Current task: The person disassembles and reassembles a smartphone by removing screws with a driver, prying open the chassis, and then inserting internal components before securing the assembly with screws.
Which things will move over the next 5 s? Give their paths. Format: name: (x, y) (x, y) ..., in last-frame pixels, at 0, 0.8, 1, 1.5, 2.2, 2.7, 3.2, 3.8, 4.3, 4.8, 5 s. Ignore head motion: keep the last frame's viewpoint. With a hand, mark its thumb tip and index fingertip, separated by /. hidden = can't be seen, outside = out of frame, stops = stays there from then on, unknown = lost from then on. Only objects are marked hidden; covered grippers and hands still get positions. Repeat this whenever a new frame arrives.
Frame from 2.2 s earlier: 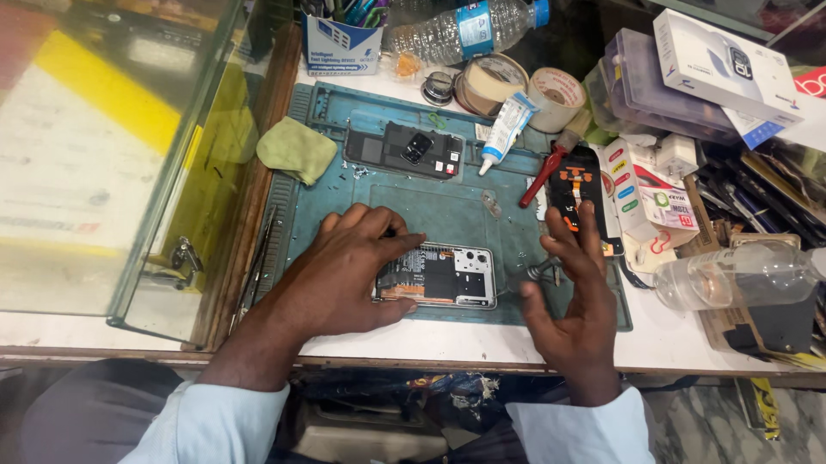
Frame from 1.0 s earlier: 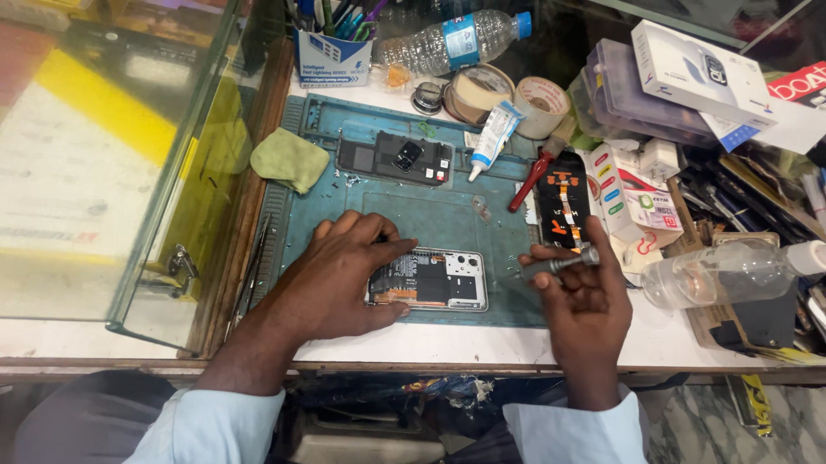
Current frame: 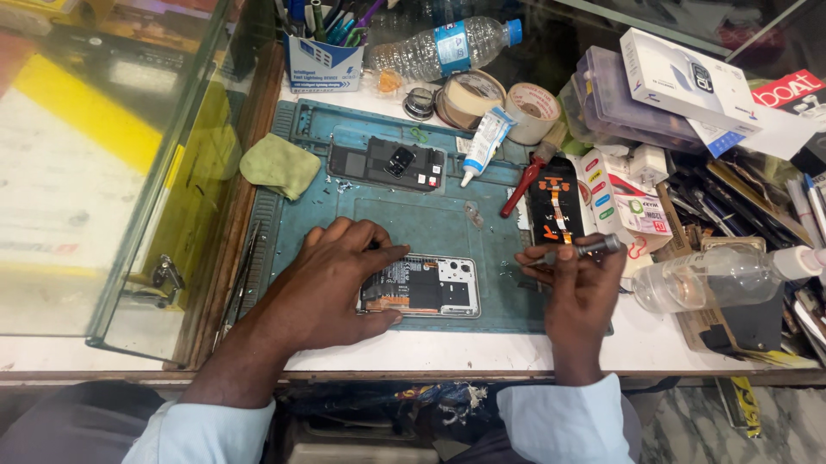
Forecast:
grey precision screwdriver: (574, 253) (508, 290) (507, 292) (510, 293) (510, 282) (509, 294) (510, 285) stops
right hand: (563, 248)/(573, 241) (490, 296)/(523, 254) (486, 298)/(523, 257) (486, 303)/(515, 264) (498, 295)/(516, 248) (503, 297)/(517, 254) (516, 296)/(518, 246) (511, 294)/(522, 255) (507, 298)/(519, 254) (509, 296)/(523, 250) (511, 293)/(523, 248)

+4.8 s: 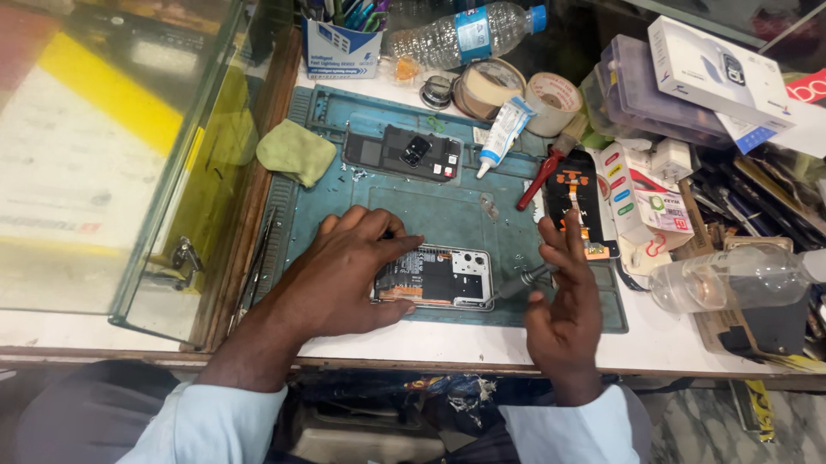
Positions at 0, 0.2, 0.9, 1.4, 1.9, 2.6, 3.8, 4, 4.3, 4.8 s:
grey precision screwdriver: (530, 277) (528, 279) (526, 273) (526, 277) (530, 288) (587, 241) (527, 237) (527, 236) (529, 236) (524, 231)
right hand: (526, 291)/(543, 246) (528, 289)/(543, 243) (513, 293)/(540, 247) (506, 296)/(544, 243) (514, 301)/(553, 243) (580, 239)/(589, 228) (511, 246)/(546, 201) (510, 245)/(542, 204) (503, 244)/(542, 206) (504, 242)/(528, 193)

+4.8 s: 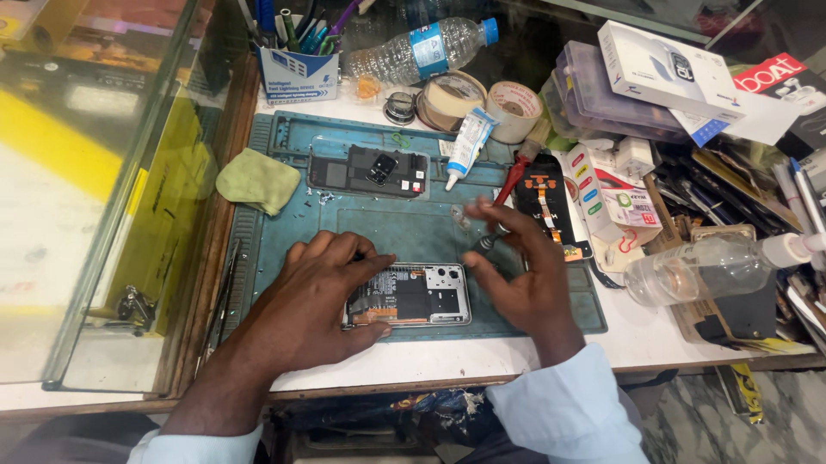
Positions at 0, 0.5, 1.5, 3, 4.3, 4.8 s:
right hand: (471, 253)/(489, 203) (497, 254)/(490, 199) (485, 241)/(492, 192) (491, 253)/(489, 200) stops

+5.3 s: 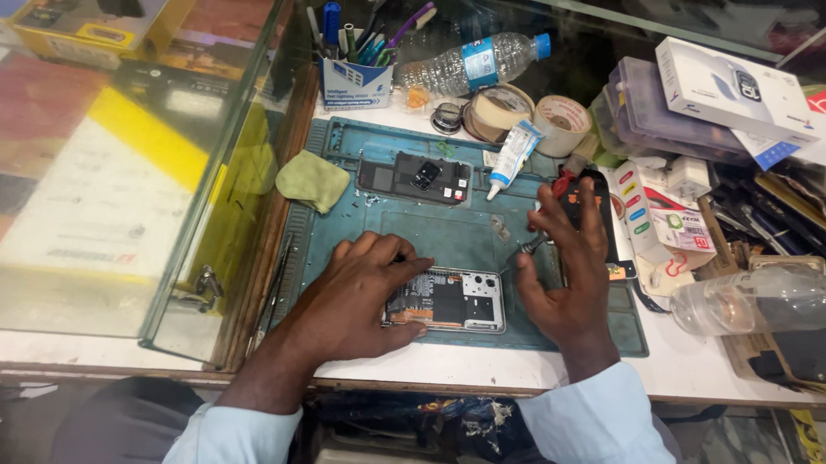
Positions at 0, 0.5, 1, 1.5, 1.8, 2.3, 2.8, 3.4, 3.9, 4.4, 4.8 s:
grey precision screwdriver: (529, 247) (533, 243) (536, 248) (565, 236) (580, 241) (575, 238) (576, 237) (574, 239) (532, 258) (532, 266) (534, 272)
right hand: (537, 259)/(532, 220) (535, 263)/(535, 215) (524, 263)/(549, 203) (546, 247)/(573, 207) (573, 237)/(582, 229) (564, 233)/(575, 231) (567, 233)/(575, 231) (558, 237)/(571, 228) (513, 269)/(542, 221) (508, 280)/(532, 237) (500, 285)/(534, 243)

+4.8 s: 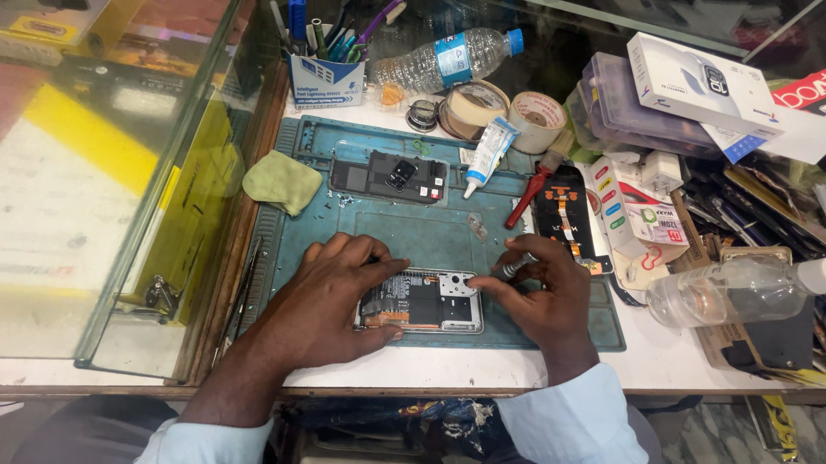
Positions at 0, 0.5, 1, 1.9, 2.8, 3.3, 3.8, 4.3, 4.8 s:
right hand: (476, 284)/(508, 241) (476, 289)/(504, 249) (484, 282)/(505, 238) (505, 277)/(505, 221) (516, 281)/(502, 227) (513, 280)/(500, 233) (497, 279)/(491, 236) (500, 275)/(494, 229) (497, 276)/(497, 234)

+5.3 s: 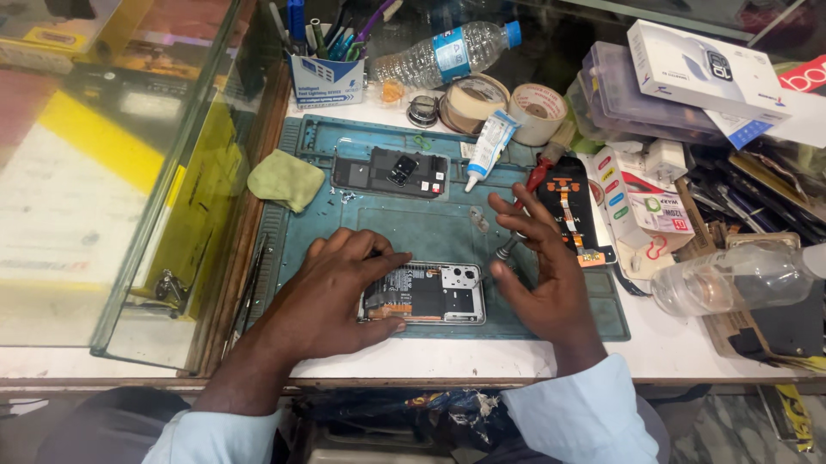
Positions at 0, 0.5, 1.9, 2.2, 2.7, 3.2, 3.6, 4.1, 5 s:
grey precision screwdriver: (505, 250) (507, 254) (526, 239) (550, 225) (554, 228) (544, 229) (515, 240) (499, 248) (495, 258)
right hand: (502, 268)/(500, 223) (513, 274)/(503, 225) (516, 252)/(548, 191) (531, 233)/(554, 200) (544, 222)/(552, 221) (527, 226)/(536, 221) (499, 246)/(527, 211) (482, 256)/(503, 215) (475, 270)/(492, 230)

